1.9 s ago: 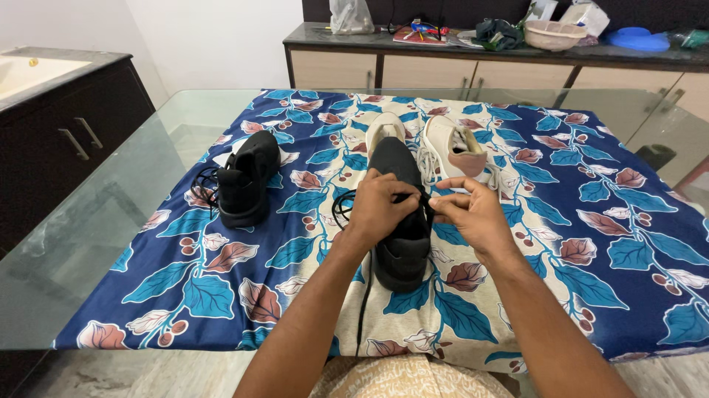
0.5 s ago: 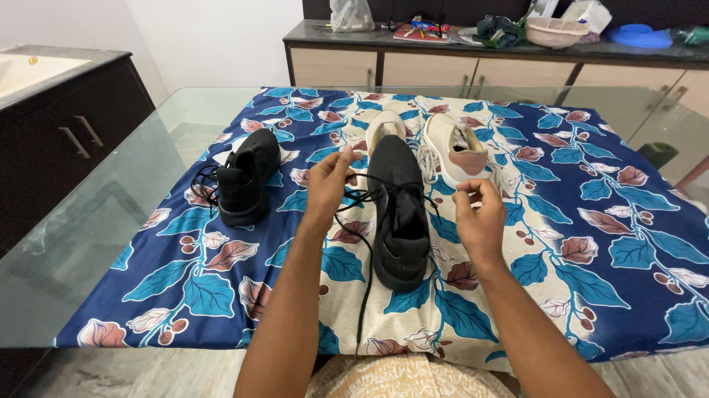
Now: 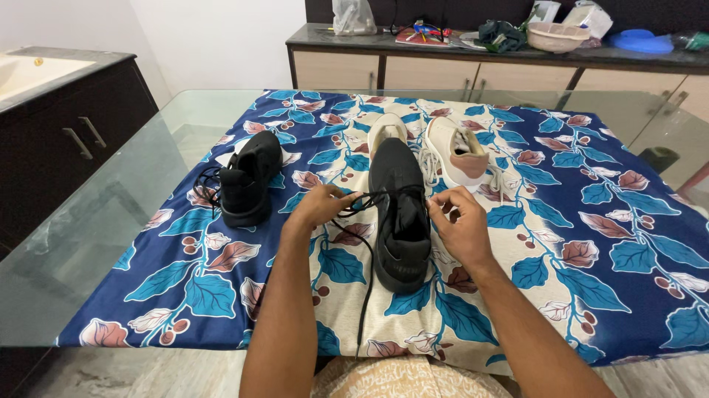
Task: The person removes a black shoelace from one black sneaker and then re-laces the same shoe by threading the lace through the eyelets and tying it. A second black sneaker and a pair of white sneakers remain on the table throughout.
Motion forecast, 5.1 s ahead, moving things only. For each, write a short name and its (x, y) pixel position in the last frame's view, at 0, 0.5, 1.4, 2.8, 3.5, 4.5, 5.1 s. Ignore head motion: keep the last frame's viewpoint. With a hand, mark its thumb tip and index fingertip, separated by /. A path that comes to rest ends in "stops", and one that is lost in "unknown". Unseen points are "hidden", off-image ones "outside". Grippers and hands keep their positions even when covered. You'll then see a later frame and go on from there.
black shoelace: (385, 195) (385, 195) (387, 190) (392, 187) (392, 184) (434, 191) (441, 203)
left hand: (358, 199)/(343, 200) (360, 193)/(357, 200) (356, 170)/(347, 170) (383, 180)/(379, 177) (309, 136)/(315, 154) (424, 211)/(427, 194) (434, 203)/(429, 192)
right hand: (429, 204)/(431, 204) (430, 204)/(432, 205) (443, 204)/(448, 209) (430, 201)/(428, 200) (454, 201)/(448, 209) (460, 186)/(460, 186) (457, 195)/(459, 186)

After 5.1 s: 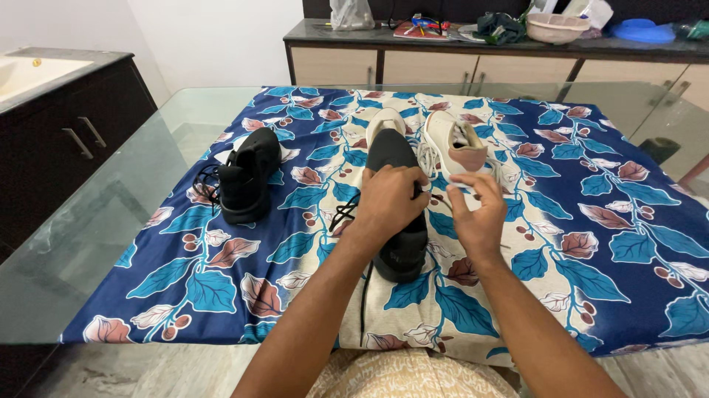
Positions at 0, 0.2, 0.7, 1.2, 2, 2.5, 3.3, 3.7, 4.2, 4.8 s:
black shoelace: (435, 196) (431, 193) (436, 176) (458, 186) (437, 182) (425, 185) (399, 186) (398, 187) (406, 186) (405, 186)
left hand: (428, 196)/(423, 185) (427, 193)/(420, 185) (421, 188)/(419, 184) (460, 181)/(456, 175) (416, 190)/(416, 186) (410, 162)/(410, 163) (318, 215)/(309, 226) (317, 219)/(295, 211) (387, 188)/(377, 171) (431, 293)/(417, 294)
right hand: (451, 188)/(454, 179) (426, 199)/(427, 185) (456, 187)/(468, 174) (433, 201)/(429, 199) (475, 170)/(470, 177) (421, 189)/(419, 194) (471, 176)/(462, 181) (462, 183)/(455, 192) (437, 180)/(438, 190) (433, 189)/(424, 204)

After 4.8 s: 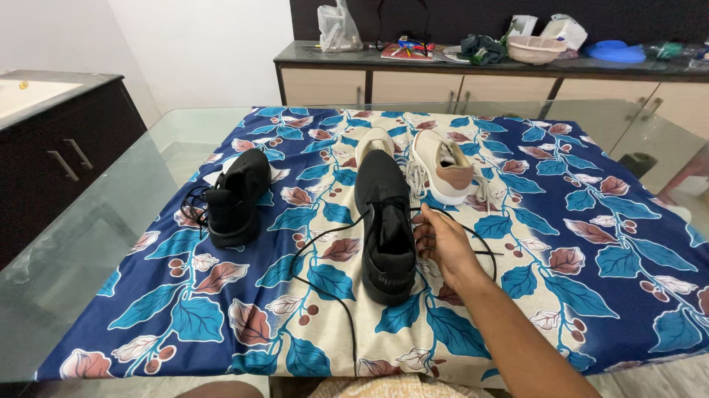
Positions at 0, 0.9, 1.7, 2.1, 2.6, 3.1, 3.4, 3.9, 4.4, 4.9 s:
black shoelace: (397, 206) (395, 208) (396, 204) (393, 205) (387, 211) (392, 200) (392, 195) (392, 191) (395, 196) (408, 199)
left hand: (420, 327)/(407, 326) (362, 357)/(364, 335) (364, 204)/(353, 192) (363, 209)/(357, 226) (368, 155)/(378, 169) (327, 168)/(333, 176) (334, 166)/(340, 179) (332, 173)/(336, 184) (339, 176)/(307, 177) (393, 186)/(393, 187)
right hand: (425, 209)/(416, 224) (428, 209)/(417, 225) (429, 190)/(434, 210) (420, 184)/(418, 188) (379, 232)/(371, 218) (478, 152)/(461, 177) (424, 194)/(422, 187) (426, 202)/(430, 195) (459, 191)/(446, 185) (419, 193)/(421, 191)

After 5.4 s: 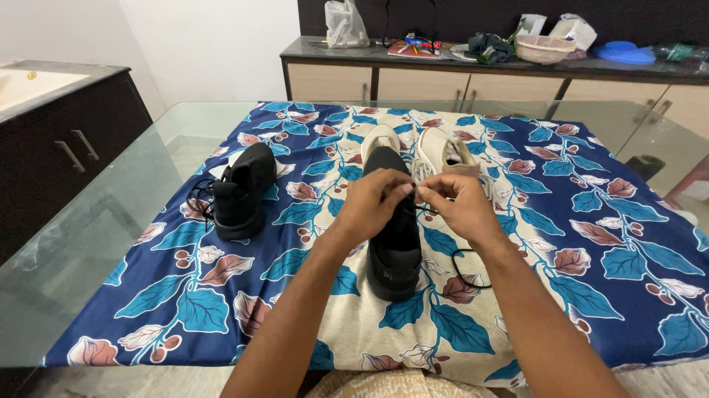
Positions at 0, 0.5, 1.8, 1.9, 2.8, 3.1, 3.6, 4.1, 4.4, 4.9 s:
black shoelace: (417, 197) (411, 209) (419, 209) (419, 208) (401, 204) (400, 205) (400, 206) (420, 216) (423, 209) (434, 202)
left hand: (410, 189)/(411, 182) (399, 212)/(398, 208) (405, 204)/(400, 193) (403, 201)/(396, 191) (359, 220)/(361, 227) (353, 209)/(362, 218) (360, 193)/(359, 201) (419, 209)/(419, 205) stops
right hand: (420, 191)/(416, 192) (413, 220)/(416, 217) (432, 206)/(426, 213) (441, 210)/(433, 215) (421, 215)/(424, 213) (424, 214)/(420, 217) (430, 222)/(433, 213) (419, 224)/(423, 215) (422, 217)/(424, 208) (445, 210)/(455, 204)

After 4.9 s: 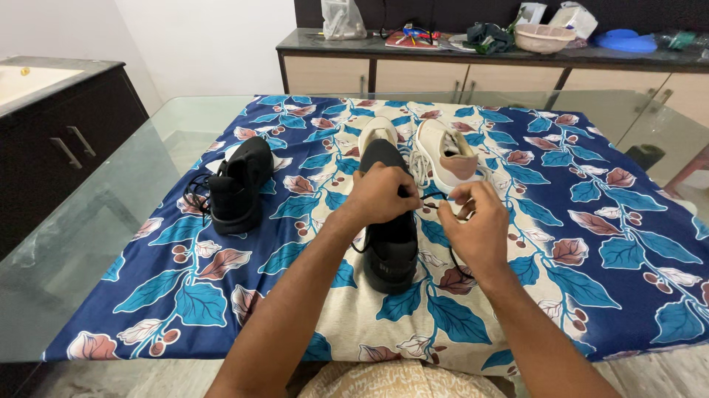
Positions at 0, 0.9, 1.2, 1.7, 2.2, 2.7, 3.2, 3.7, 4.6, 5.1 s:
black shoelace: (432, 197) (430, 201) (430, 201) (421, 205) (427, 190) (429, 204) (435, 209) (445, 216) (439, 196) (446, 197)
left hand: (418, 207)/(413, 202) (420, 196)/(419, 193) (416, 200)/(415, 197) (419, 199)/(417, 194) (414, 189)/(410, 185) (413, 213)/(407, 196) (409, 209)/(406, 195) (353, 173)/(349, 190) (342, 168)/(342, 189) (337, 166)/(339, 187)
right hand: (443, 204)/(453, 198) (423, 205)/(422, 202) (458, 190)/(458, 188) (421, 211)/(419, 217) (419, 200)/(419, 205) (446, 195)/(444, 202) (472, 217)/(475, 226) (465, 194)/(460, 189) (527, 178)/(522, 174) (606, 182)/(610, 179)

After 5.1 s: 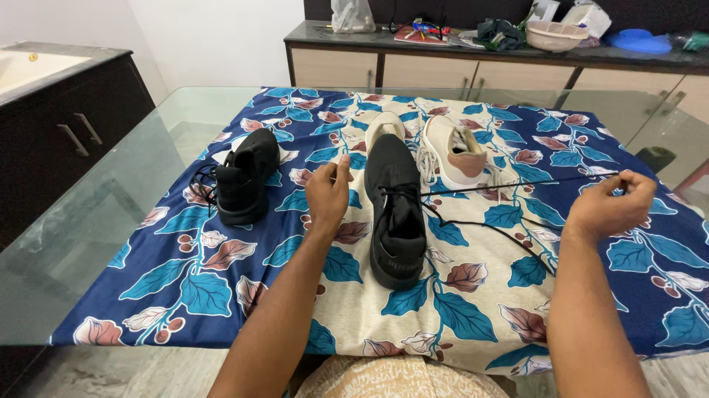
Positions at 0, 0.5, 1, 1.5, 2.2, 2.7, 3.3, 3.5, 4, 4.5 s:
black shoelace: (454, 191) (453, 212) (426, 194) (428, 188) (431, 186) (397, 192) (384, 195) stops
left hand: (347, 157)/(348, 178) (366, 159)/(373, 174) (404, 191)/(408, 172) (421, 201)/(410, 170) (380, 173)/(384, 163) (373, 161)/(375, 178) (387, 212)/(369, 193) (382, 209)/(368, 188) stops
right hand: (620, 180)/(625, 177) (502, 148)/(500, 139) (438, 131)/(434, 115) (440, 129)/(444, 120) (457, 154)/(465, 147) (398, 194)/(401, 180) (394, 199)/(390, 191) stops

